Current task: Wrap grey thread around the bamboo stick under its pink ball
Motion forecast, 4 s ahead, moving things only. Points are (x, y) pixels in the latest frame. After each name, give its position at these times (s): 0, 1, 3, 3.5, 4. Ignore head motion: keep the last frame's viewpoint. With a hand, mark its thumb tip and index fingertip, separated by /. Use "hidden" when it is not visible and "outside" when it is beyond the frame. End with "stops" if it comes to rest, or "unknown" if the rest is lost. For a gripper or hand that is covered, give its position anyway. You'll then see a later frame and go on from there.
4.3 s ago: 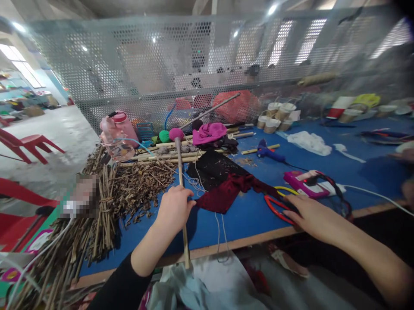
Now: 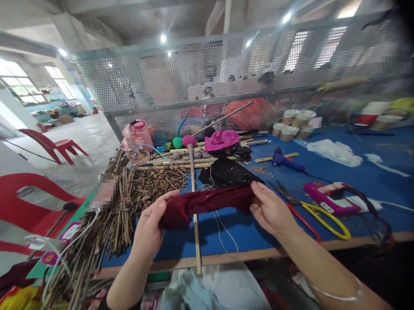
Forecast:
dark red cloth: (206, 202) (232, 202) (248, 167) (231, 187) (225, 207)
red and yellow handled scissors: (305, 208) (305, 208) (257, 255) hidden hidden
left hand: (168, 201)/(175, 206) (215, 187)/(212, 194) (252, 152)/(245, 166) (233, 171)/(231, 181) (225, 211)/(219, 202)
right hand: (249, 182)/(242, 186) (248, 185)/(251, 192) (275, 249)/(233, 240) unknown

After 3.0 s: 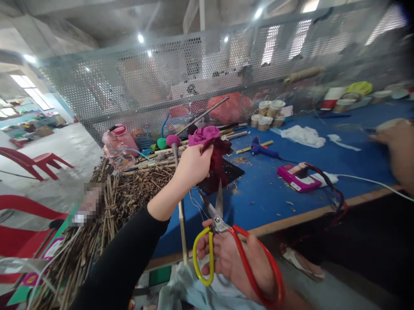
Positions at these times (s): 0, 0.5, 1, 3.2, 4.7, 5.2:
dark red cloth: (216, 159) (205, 180) (201, 200) hidden (213, 196) (196, 201)
red and yellow handled scissors: (223, 237) hidden hidden (210, 231) (246, 176) (252, 169)
left hand: (217, 146)/(213, 159) (204, 165)/(206, 174) (201, 202)/(196, 195) unknown

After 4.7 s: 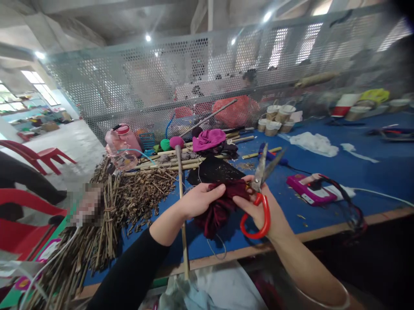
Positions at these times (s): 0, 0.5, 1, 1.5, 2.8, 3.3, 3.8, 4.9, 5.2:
dark red cloth: (220, 207) (201, 211) (195, 195) (196, 199) (179, 234) (188, 233) (198, 217) (197, 205) (193, 219)
red and yellow handled scissors: (259, 188) (265, 180) (261, 176) (240, 181) (272, 203) stops
left hand: (228, 188)/(232, 199) (196, 209)/(196, 212) (173, 191)/(178, 193) (185, 197)/(184, 202) (161, 221)/(170, 223) (184, 228)/(186, 232) (161, 214)/(168, 210) (172, 220)/(170, 213) (174, 232)/(172, 218)
right hand: (236, 198)/(246, 182) (242, 184)/(250, 171) (230, 185)/(239, 168) (225, 185)/(229, 172) (179, 242)/(177, 248) (208, 206)/(203, 205) (241, 206)/(231, 200) (249, 210)/(250, 204) (261, 212)/(262, 206)

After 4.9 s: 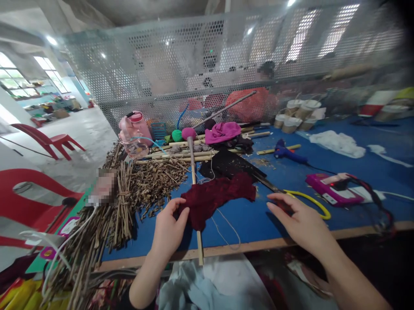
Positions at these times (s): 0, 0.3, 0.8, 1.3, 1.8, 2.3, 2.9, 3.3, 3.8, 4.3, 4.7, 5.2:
dark red cloth: (213, 195) (210, 209) (210, 209) (232, 214) (229, 201) (232, 206) (265, 161) (220, 174) (204, 186) (196, 204) (222, 194) (219, 209)
left hand: (188, 208)/(185, 201) (191, 219)/(188, 206) (192, 227)/(188, 210) (232, 235)/(220, 207) (218, 223)/(208, 201) (215, 209)/(217, 223) (211, 154)/(249, 167) (189, 153)/(202, 150) (182, 151)/(181, 150) (155, 175)/(163, 162) (193, 157)/(198, 156) (215, 195)/(226, 198)
right hand: (268, 204)/(268, 199) (281, 207)/(279, 202) (289, 206)/(286, 196) unknown

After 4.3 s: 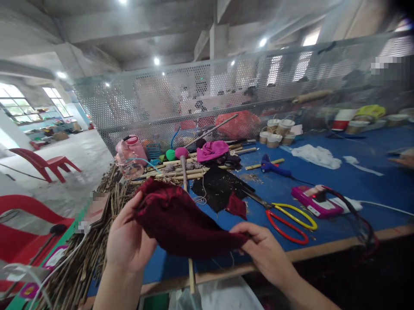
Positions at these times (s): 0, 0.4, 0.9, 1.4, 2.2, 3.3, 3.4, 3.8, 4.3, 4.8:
dark red cloth: (181, 224) (210, 212) (208, 227) (211, 236) (200, 209) (214, 217) (213, 216) (216, 212) stops
red and yellow handled scissors: (278, 213) (278, 213) (278, 213) (278, 213) (278, 213) hidden hidden hidden (230, 271) (229, 261)
left hand: (144, 197)/(151, 185) (181, 178)/(185, 177) (204, 213)/(214, 216) (216, 238)/(217, 224) (168, 198)/(168, 198) (192, 219)/(190, 207) (192, 217)/(190, 206) (199, 211)/(188, 193) stops
right hand: (235, 234)/(231, 236) (217, 228)/(205, 241) (206, 252)/(203, 281) (250, 220)/(235, 214) (232, 198)/(233, 198) unknown

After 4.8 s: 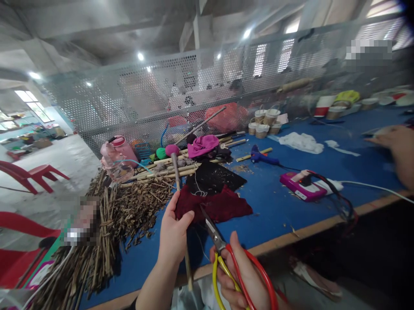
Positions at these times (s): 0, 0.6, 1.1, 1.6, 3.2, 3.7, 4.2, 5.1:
dark red cloth: (208, 206) (207, 207) (205, 207) (203, 209) (170, 231) (174, 233) (179, 231) (200, 240)
red and yellow handled scissors: (223, 254) (218, 247) (219, 245) (215, 238) (235, 211) (236, 213) (267, 216) (227, 203)
dark red cloth offcut: hidden hidden hidden hidden (208, 202) (212, 205) (229, 206) (229, 206)
left hand: (192, 209)/(179, 190) (193, 214)/(180, 195) (193, 216)/(179, 196) (195, 220)/(179, 199) (169, 235)/(165, 211) (168, 227)/(164, 206) (182, 230)/(183, 195) (205, 228)/(205, 223)
right hand: (229, 232)/(212, 259) (226, 226)/(201, 244) (224, 226)/(206, 248) (220, 219)/(201, 241) (218, 207)/(223, 204) (240, 212)/(237, 211) (252, 210)/(246, 210) (208, 209)/(211, 197)

